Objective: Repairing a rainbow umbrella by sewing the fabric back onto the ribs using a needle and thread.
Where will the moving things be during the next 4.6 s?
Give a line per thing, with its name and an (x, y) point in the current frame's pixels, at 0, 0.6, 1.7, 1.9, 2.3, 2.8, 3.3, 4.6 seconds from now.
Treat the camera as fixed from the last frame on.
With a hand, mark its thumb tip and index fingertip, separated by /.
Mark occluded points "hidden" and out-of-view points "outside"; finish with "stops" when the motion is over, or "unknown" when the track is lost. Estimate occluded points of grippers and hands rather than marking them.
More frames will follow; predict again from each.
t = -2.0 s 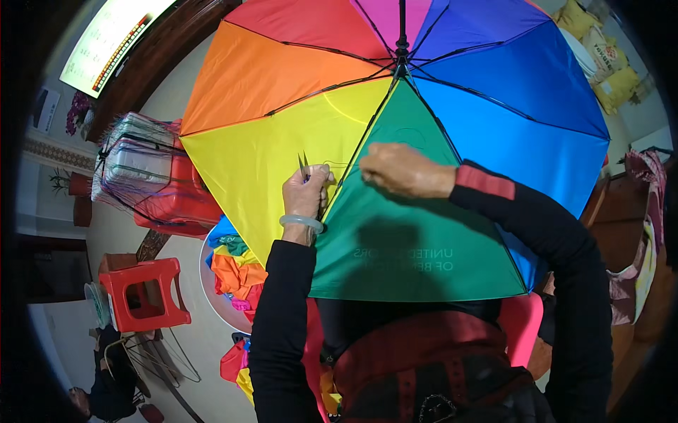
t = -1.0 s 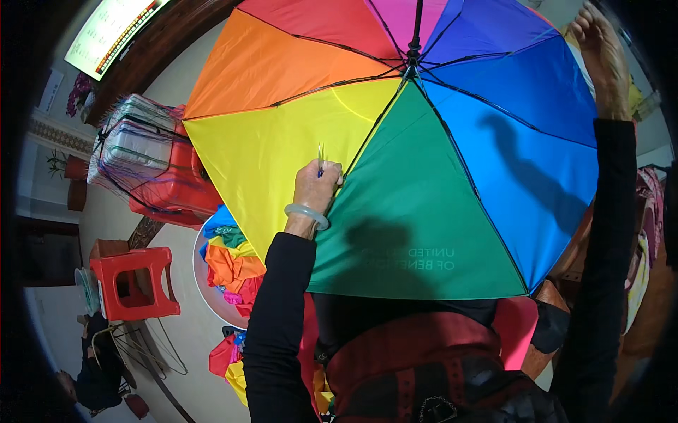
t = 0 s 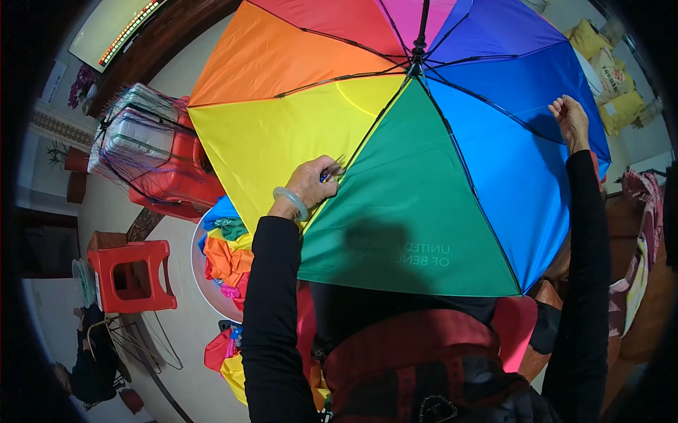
rainbow umbrella: (413, 93) (413, 94) (412, 94) (409, 95) (412, 94) (412, 94) (425, 104) (404, 95)
blue thread snips: (331, 171) (340, 174) (347, 170) (334, 173) (344, 176) (338, 172) (299, 143) (375, 196)
needle with green thread: (552, 105) (541, 115) (600, 103) (602, 101) (634, 103) (643, 125) (591, 163) (429, 165)
left hand: (335, 187)/(336, 177) (341, 190)/(340, 177) (346, 175)/(343, 168) (330, 180)/(327, 172) (334, 186)/(329, 178) (334, 179)/(326, 176) (296, 143)/(284, 140) (387, 200)/(383, 203)
right hand: (563, 96)/(561, 97) (555, 108)/(551, 108) (612, 102)/(608, 99) (616, 102)/(610, 97) (649, 111)/(641, 102) unknown

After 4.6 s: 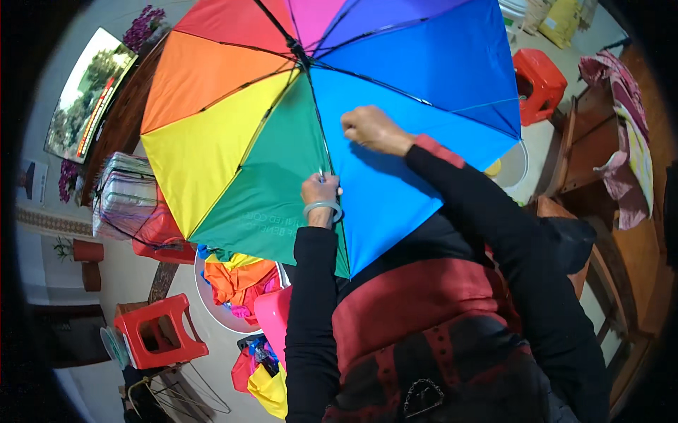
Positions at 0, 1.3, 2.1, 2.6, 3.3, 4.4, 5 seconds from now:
blue thread snips: (321, 177) (306, 180) (299, 181) (303, 178) (303, 180) (314, 174) (318, 178)
needle with green thread: (343, 127) (325, 169) (328, 171) (327, 172) (326, 172) (541, 69) (380, 118)
left hand: (332, 176)/(330, 180) (320, 174)/(322, 179) (312, 176)/(317, 181) (316, 174)/(319, 181) (316, 175)/(320, 180) (323, 166)/(326, 178) (331, 176)/(330, 184)
right hand: (349, 134)/(351, 131) (332, 171)/(332, 167) (338, 171)/(337, 173) (336, 173)/(333, 173) (333, 173)/(334, 175) (562, 72)/(556, 69) (390, 133)/(396, 135)

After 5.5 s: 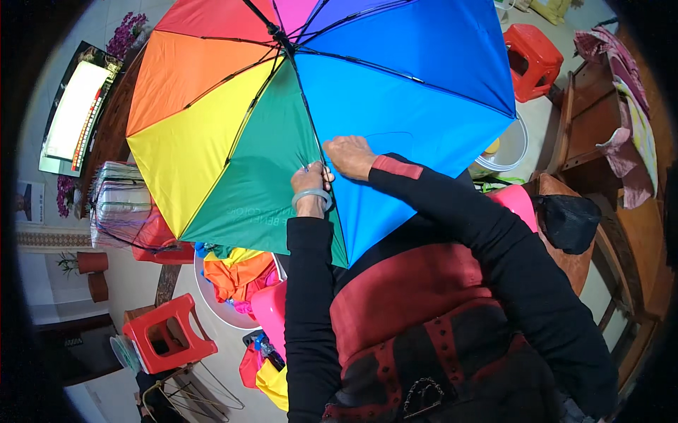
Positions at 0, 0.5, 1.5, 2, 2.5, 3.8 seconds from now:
blue thread snips: (304, 166) (304, 164) (301, 164) (304, 163) (303, 163) (281, 161)
needle with green thread: (324, 149) (320, 150) (330, 144) (327, 157) (419, 19) (309, 155)
left hand: (319, 161)/(321, 167) (316, 158)/(319, 164) (315, 160)/(320, 166) (318, 159)/(322, 166) (317, 158)/(317, 163) (299, 151)/(304, 156)
right hand: (334, 155)/(336, 153) (330, 156)/(330, 151) (338, 156)/(338, 150) (334, 158)/(334, 163) (438, 14)/(426, 22) (323, 163)/(319, 158)

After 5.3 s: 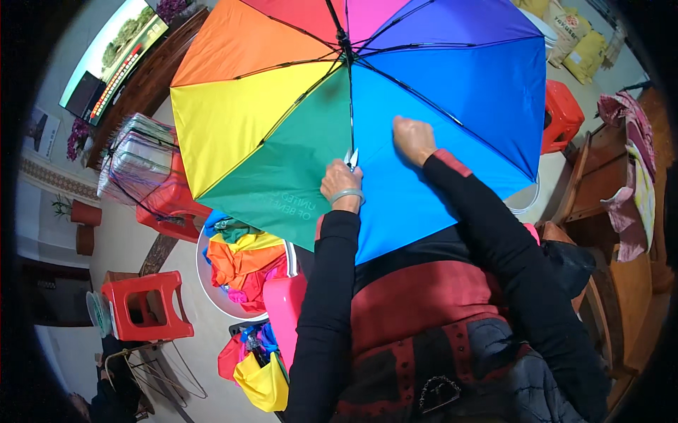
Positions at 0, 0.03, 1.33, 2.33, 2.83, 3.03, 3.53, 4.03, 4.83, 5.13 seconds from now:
blue thread snips: (351, 161) (350, 161) (319, 164) (350, 165) (349, 162) (346, 169) (355, 173) (353, 173) (361, 153) (362, 163)
needle with green thread: (395, 123) (400, 116) (344, 165) (573, 67) (607, 94) (608, 96) (614, 110) (605, 131) (538, 105) (529, 119)
left hand: (355, 170)/(340, 168) (355, 170)/(340, 168) (335, 157)/(336, 166) (357, 167)/(351, 167) (356, 171)/(348, 165) (349, 180)/(341, 169) (348, 180)/(345, 175) (353, 185)/(341, 179) (365, 164)/(348, 162) (363, 174)/(350, 173)
right hand: (395, 134)/(398, 134) (400, 129)/(403, 129) (350, 170)/(350, 168) (588, 70)/(576, 59) (624, 92)/(615, 82) (623, 98)/(614, 87) (635, 114)/(628, 102) (626, 132)/(623, 124) (539, 110)/(536, 112) (531, 121)/(531, 124)

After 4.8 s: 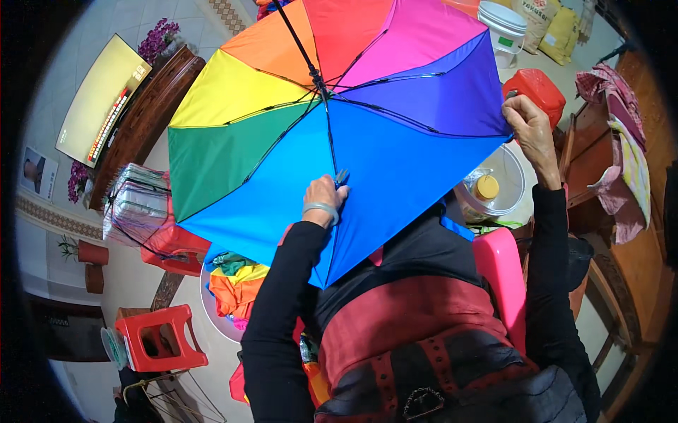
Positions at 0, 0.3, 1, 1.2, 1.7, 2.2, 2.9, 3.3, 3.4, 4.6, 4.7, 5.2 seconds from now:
blue thread snips: (340, 180) (344, 189) (341, 194) (325, 200) (324, 198) (319, 200) (309, 203) (307, 202) (308, 201) (326, 198) (323, 198) (317, 199)
needle with green thread: (505, 105) (498, 121) (490, 71) (366, 115) (343, 180) (338, 190) (342, 189) (341, 190) (339, 190) (480, 78) (385, 132) (336, 186)
left hand: (345, 189)/(330, 190) (346, 199)/(333, 200) (345, 199)/(340, 202) (336, 198)/(339, 205) (335, 198)/(339, 206) (333, 197)/(337, 204) (323, 200)/(326, 204) (322, 201)/(325, 206) (322, 201)/(325, 206) (341, 196)/(336, 208) (341, 197)/(339, 207) (331, 198)/(334, 204)
right hand: (506, 109)/(504, 112) (500, 122)/(501, 126) (499, 82)/(493, 74) (379, 123)/(377, 120) (352, 188)/(352, 184) (344, 196)/(345, 195) (347, 196)/(347, 199) (345, 195)/(345, 200) (344, 195)/(344, 201) (491, 96)/(481, 92) (399, 141)/(401, 144) (347, 192)/(346, 191)

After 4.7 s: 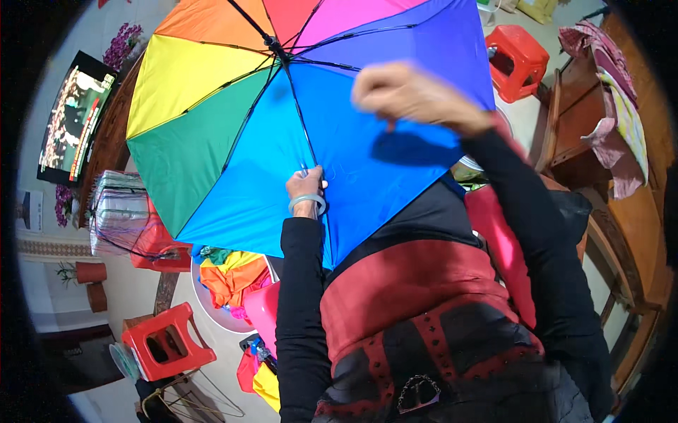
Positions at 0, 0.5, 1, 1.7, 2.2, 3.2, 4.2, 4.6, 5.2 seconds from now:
blue thread snips: (303, 168) (296, 170) (296, 169) (291, 174) (297, 169) (303, 165) (313, 164) (305, 167) (322, 167)
needle with green thread: (357, 87) (315, 154) (314, 155) (325, 149) (327, 149) (332, 138) (468, 52) (532, 55) outside
left hand: (321, 165)/(321, 176) (311, 167)/(315, 173) (311, 163)/(314, 171) (303, 170)/(308, 174) (309, 166)/(312, 171) (326, 164)/(315, 168) (329, 166)/(315, 167) (324, 168)/(314, 170) (323, 171)/(317, 165)
right hand: (374, 94)/(376, 98) (327, 159)/(326, 158) (322, 161)/(323, 157) (340, 168)/(336, 158) (336, 166)/(336, 158) (342, 142)/(343, 140) (476, 46)/(471, 53) (544, 45)/(537, 44) outside

